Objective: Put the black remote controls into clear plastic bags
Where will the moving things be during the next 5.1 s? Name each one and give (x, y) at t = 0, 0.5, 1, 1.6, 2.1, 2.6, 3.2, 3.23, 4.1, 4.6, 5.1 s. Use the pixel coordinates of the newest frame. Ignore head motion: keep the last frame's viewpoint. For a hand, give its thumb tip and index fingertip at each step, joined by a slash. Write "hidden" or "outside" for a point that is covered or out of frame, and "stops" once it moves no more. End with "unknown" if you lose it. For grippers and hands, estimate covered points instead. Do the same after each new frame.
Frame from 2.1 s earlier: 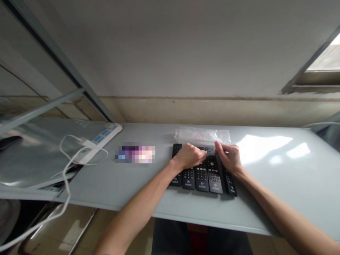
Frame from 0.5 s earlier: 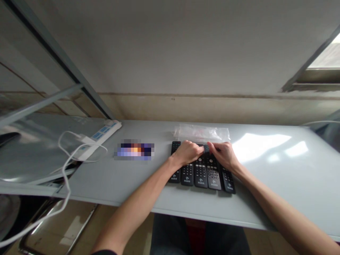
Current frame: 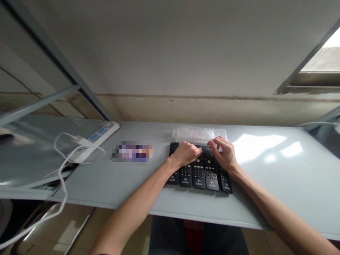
clear plastic bag: (199, 133) (198, 135) (203, 130) (212, 131) (210, 156) (207, 148) (192, 133) (192, 133) (193, 138) (183, 141) (184, 142)
left hand: (198, 152)/(196, 154) (198, 153)/(195, 155) (203, 151)/(197, 154) (209, 152)/(207, 131) (197, 145)/(211, 136) (187, 142)/(201, 127) (179, 137)/(190, 121) (179, 137)/(190, 120) (187, 139)/(202, 124) (203, 147)/(208, 133) (198, 143)/(203, 135)
right hand: (210, 141)/(208, 148) (206, 144)/(200, 139) (216, 137)/(210, 126) (211, 142)/(201, 136) (202, 153)/(196, 145) unknown

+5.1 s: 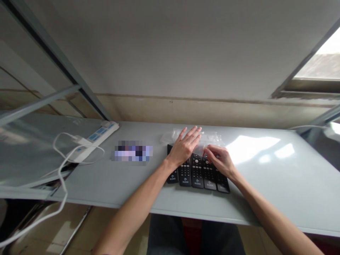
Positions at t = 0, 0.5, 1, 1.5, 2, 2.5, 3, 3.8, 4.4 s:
left hand: (196, 144)/(202, 136) (188, 138)/(192, 138) (192, 142)/(196, 141) (187, 144)/(200, 141) (185, 147)/(204, 139) (185, 145)/(203, 136) (192, 148)/(202, 139) (193, 148)/(201, 142) (199, 149)/(200, 147)
right hand: (204, 149)/(205, 158) (207, 149)/(202, 143) (203, 153)/(194, 148) (203, 152)/(199, 153) (202, 152)/(199, 148) (205, 151)/(206, 156) (205, 154)/(202, 155) (201, 157)/(200, 159) (201, 156)/(195, 155)

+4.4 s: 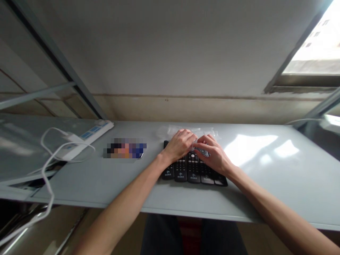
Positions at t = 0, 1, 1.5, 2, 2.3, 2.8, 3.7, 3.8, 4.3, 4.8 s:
clear plastic bag: (173, 137) (169, 138) (168, 141) (170, 141) (170, 140) (168, 140) (165, 138) (165, 138) (165, 140) (168, 139)
left hand: (194, 143)/(195, 141) (196, 146)/(202, 141) (193, 145)/(207, 137) (190, 144)/(197, 142) (193, 142)/(195, 139) (195, 144)/(193, 140) (195, 146)/(194, 145) (194, 145)/(193, 145) (193, 151)/(196, 148) (193, 144)/(194, 145)
right hand: (196, 149)/(190, 147) (201, 150)/(197, 152) (200, 150)/(199, 158) (201, 149)/(199, 156) (198, 146)/(195, 147) (196, 147)/(191, 149) (191, 155)/(186, 156) (191, 156)/(185, 154) (191, 157)/(186, 158) (199, 154)/(196, 159)

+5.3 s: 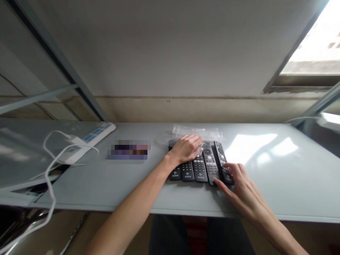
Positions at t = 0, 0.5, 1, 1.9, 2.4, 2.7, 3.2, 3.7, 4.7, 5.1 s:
black remote control: (223, 162) (225, 158) (238, 140) (219, 140) (205, 143) (208, 141) (196, 141) (175, 148) (239, 143) (231, 138)
clear plastic bag: (172, 142) (172, 141) (172, 141) (179, 136) (173, 140) (175, 148) (192, 143) (176, 148) (237, 138) (228, 134)
left hand: (199, 147)/(201, 146) (200, 147)/(202, 146) (199, 147)/(201, 145) (195, 142)/(197, 137) (198, 145)/(196, 140) (206, 148)/(206, 134) (198, 143)/(199, 136) (203, 144)/(202, 135) (205, 150)/(210, 143) (205, 152)/(207, 150)
right hand: (218, 178)/(224, 168) (225, 170)/(226, 163) (256, 124)/(250, 124) (236, 131)/(232, 133) (215, 140)/(217, 139) (221, 135)/(229, 134) (215, 140)/(212, 139) (207, 150)/(201, 148) (236, 123)/(238, 126) (226, 133)/(225, 125)

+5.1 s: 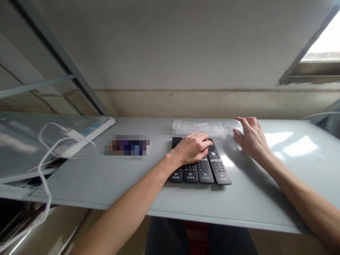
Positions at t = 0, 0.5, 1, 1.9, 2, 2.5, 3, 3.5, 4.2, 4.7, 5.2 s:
black remote control: (240, 134) (261, 151) stops
clear plastic bag: (236, 130) (260, 148) stops
clear plastic bag: (199, 127) (199, 127) (199, 130) (204, 122) (205, 124) (195, 139) (195, 134) (197, 135) (195, 137) stops
left hand: (209, 149)/(211, 147) (208, 149)/(209, 149) (207, 149)/(209, 149) (206, 134)/(207, 125) (205, 133)/(205, 120) (200, 132)/(206, 111) (187, 129)/(199, 118) (194, 134)/(206, 123) (205, 141)/(205, 134) (202, 137)/(202, 133) (203, 138)/(204, 131)
right hand: (233, 129)/(233, 120) (213, 144)/(207, 138) (214, 144)/(208, 135) (239, 131)/(233, 117) (238, 131)/(229, 120) (214, 145)/(204, 136) (215, 149)/(208, 135) (215, 141)/(212, 143) (218, 140)/(219, 148) (216, 139)/(220, 138) (216, 141)/(215, 141)

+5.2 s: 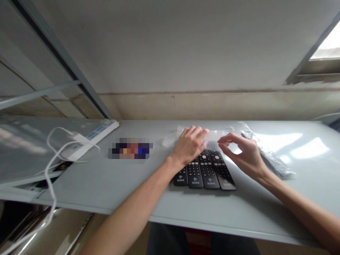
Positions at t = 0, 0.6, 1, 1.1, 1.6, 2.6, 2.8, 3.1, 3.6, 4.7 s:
clear plastic bag: (197, 139) (192, 139) (193, 137) (194, 138) (191, 139) (203, 137) (203, 134) (196, 133) (201, 135) (194, 137)
left hand: (206, 142)/(208, 134) (203, 140)/(204, 138) (199, 139)/(203, 136) (203, 142)/(206, 137) (205, 141)/(210, 139) (202, 133)/(208, 120) (220, 153)/(222, 129) (195, 131)/(207, 119) (192, 139)/(207, 129) (192, 141)/(206, 135)
right hand: (220, 145)/(219, 145) (219, 145)/(218, 133) (218, 145)/(220, 132) (218, 145)/(221, 133) (219, 144)/(219, 134) (219, 143)/(223, 147) (221, 141)/(228, 150) (223, 144)/(224, 148) (227, 137)/(233, 139) (226, 152)/(209, 153)

